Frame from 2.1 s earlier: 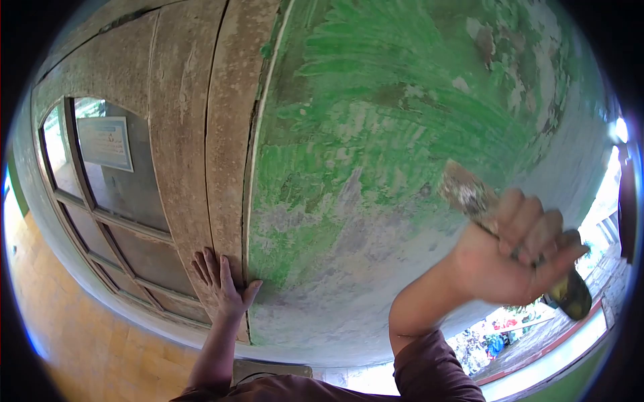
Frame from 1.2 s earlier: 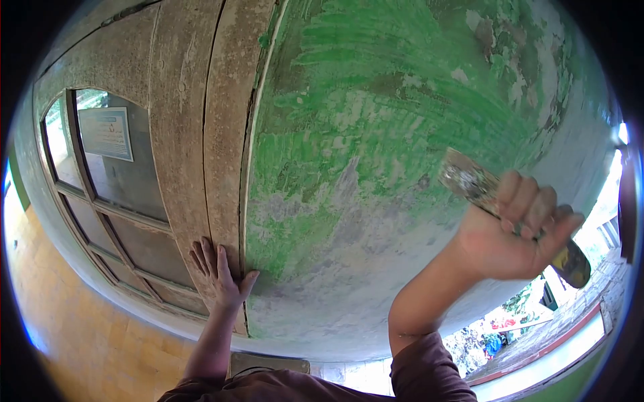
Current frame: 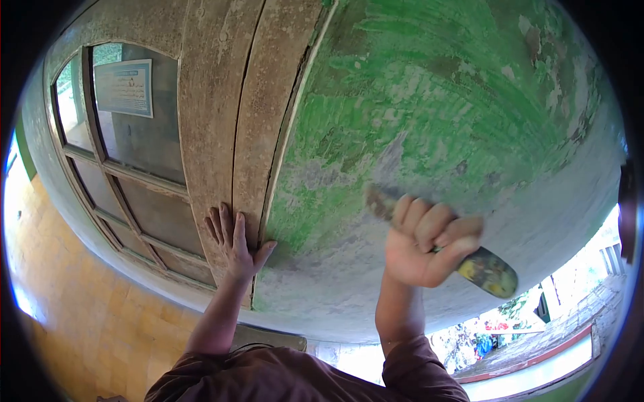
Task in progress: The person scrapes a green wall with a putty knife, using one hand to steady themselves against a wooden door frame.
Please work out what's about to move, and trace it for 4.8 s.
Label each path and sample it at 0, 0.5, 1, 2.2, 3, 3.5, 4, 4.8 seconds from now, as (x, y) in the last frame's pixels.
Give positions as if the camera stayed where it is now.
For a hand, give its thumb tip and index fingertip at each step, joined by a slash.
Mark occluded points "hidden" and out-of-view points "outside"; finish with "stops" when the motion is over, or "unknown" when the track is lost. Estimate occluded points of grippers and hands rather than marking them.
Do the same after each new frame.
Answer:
putty knife with black and yellow handle: (438, 239) (364, 341) (389, 360) (445, 294) (437, 306) (442, 302) (443, 308) (396, 317)
right hand: (476, 247)/(446, 238) (353, 347)/(359, 340) (390, 360)/(396, 355) (449, 285)/(438, 297) (441, 292)/(431, 306) (448, 289)/(438, 303) (447, 297)/(436, 311) (393, 327)/(387, 329)

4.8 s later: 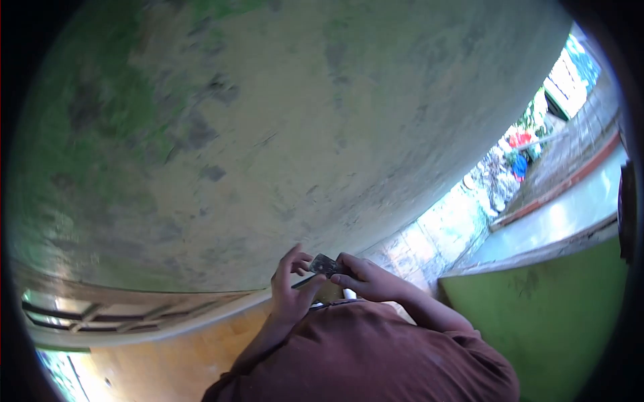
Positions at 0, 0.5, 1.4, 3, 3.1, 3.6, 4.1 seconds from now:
putty knife with black and yellow handle: (332, 267) (388, 263) (417, 183) (416, 187) (433, 198) (412, 187) (454, 215)
left hand: (314, 273)/(301, 259) (333, 267)/(332, 267) (241, 241)/(199, 241) stops
right hand: (335, 280)/(341, 276) (410, 279)/(392, 253) (505, 232)/(455, 218) (481, 212)/(444, 202) (498, 222)/(458, 216) (482, 208)/(447, 209) (524, 255)/(487, 241)

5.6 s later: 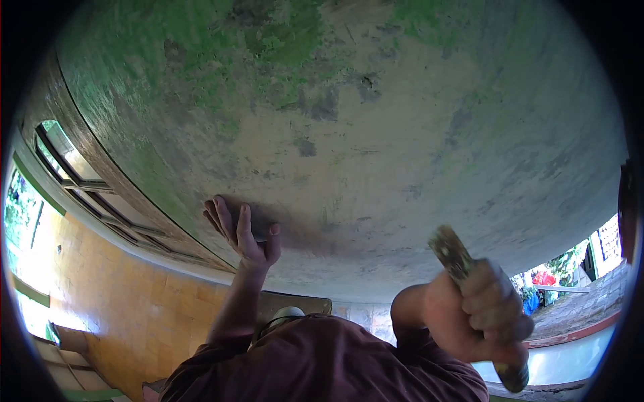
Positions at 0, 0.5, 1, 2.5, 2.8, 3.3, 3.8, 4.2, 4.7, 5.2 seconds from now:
putty knife with black and yellow handle: (480, 306) (473, 274) (475, 278) (482, 316) (481, 306) (477, 269) (486, 303) (467, 273) (405, 289) (449, 319)
left hand: (273, 226)/(244, 201) (274, 226)/(243, 201) (274, 225)/(244, 201) (272, 225)/(241, 201) (272, 226)/(245, 202) (272, 226)/(244, 201) (272, 225)/(244, 201) (272, 224)/(243, 201) (274, 266)/(277, 240) (288, 228)/(273, 202)
right hand: (520, 360)/(494, 335) (515, 311)/(478, 287) (444, 269)/(446, 272) (518, 361)/(483, 335) (519, 355)/(486, 330) (523, 292)/(477, 281) (526, 348)/(484, 319) (500, 309)/(461, 278) (400, 294)/(403, 285) (422, 335)/(437, 313)

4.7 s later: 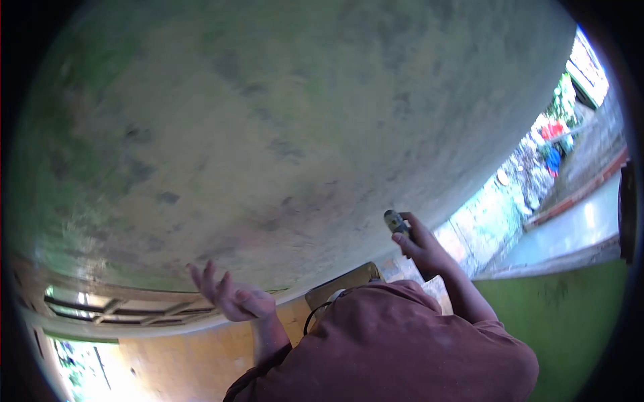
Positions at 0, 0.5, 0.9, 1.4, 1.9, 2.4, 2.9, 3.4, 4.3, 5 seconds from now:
putty knife with black and yellow handle: (399, 229) (465, 233) (418, 265) (412, 247) (411, 248) (408, 246) (410, 231) (410, 233) (410, 244) (410, 233)
left hand: (239, 289)/(229, 267) (224, 255)/(192, 247) (229, 243)/(182, 250) (233, 239)/(185, 247) (235, 237)/(188, 243) (235, 237)/(190, 242) (234, 236)/(188, 240) (231, 236)/(194, 240) (229, 239)/(194, 236) (230, 235)/(197, 225)
right hand: (394, 238)/(397, 225) (444, 264)/(449, 232) (418, 265)/(415, 267) (407, 235)/(406, 248) (410, 241)/(408, 250) (404, 238)/(404, 247) (407, 221)/(404, 230) (406, 226)/(404, 237) (406, 232)/(405, 243) (407, 222)/(403, 233)

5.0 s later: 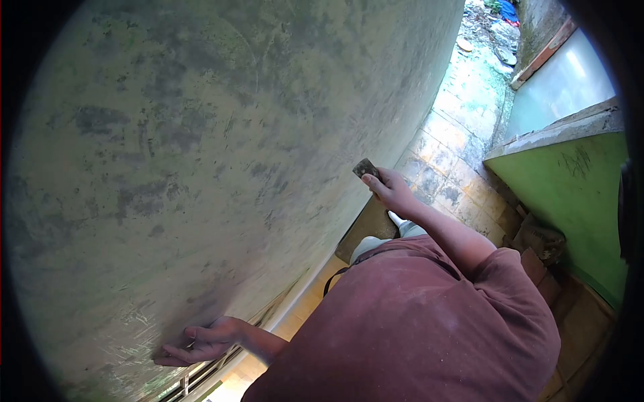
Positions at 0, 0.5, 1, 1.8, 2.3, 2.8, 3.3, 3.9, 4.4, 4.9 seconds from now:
putty knife with black and yellow handle: (376, 183) (378, 186) (378, 195) (393, 225) (351, 248) (334, 262) (317, 275) (309, 296) (295, 302) (283, 317)
left hand: (184, 332)/(159, 343) (185, 334)/(161, 342) (187, 337)/(163, 339) (202, 350)/(172, 360) (191, 353)/(177, 370) (194, 354)/(179, 367) (196, 351)/(181, 362) (200, 348)/(181, 360) (205, 343)/(185, 356) (207, 340)/(186, 354)
right hand: (365, 175)/(370, 185) (367, 181)/(374, 193) (366, 187)/(373, 199) (379, 205)/(385, 216) (335, 231)/(344, 239) (316, 243)/(327, 254) (297, 259)/(310, 268) (289, 281)/(302, 287) (279, 292)/(289, 296) (268, 312)/(281, 312)

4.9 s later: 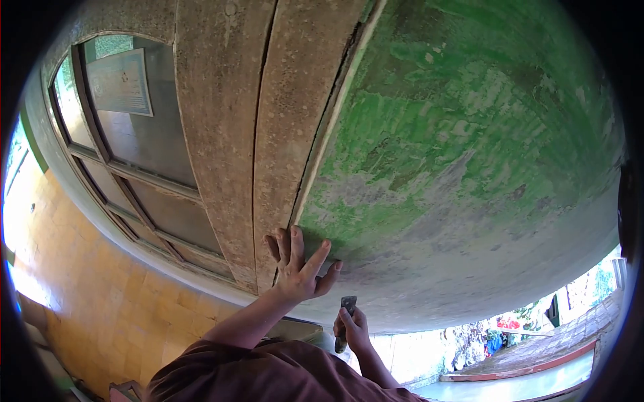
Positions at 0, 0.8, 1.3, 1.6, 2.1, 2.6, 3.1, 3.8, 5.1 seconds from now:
putty knife with black and yellow handle: (344, 323) (331, 318) (330, 309) (334, 305) (344, 309) (423, 331) (510, 323) (504, 280) (499, 285)
left hand: (334, 263)/(329, 239) (338, 270)/(328, 240) (321, 332)/(316, 300) (318, 334)/(326, 314) (315, 322)/(318, 303) (284, 283)/(249, 233) unknown
right hand: (343, 308)/(343, 318) (325, 309)/(325, 311) (330, 307)/(327, 306) (340, 308)/(350, 285) (325, 333)/(313, 315) (400, 356)/(413, 309) (547, 375)/(527, 338) (558, 305)/(514, 282) (559, 293)/(505, 297)

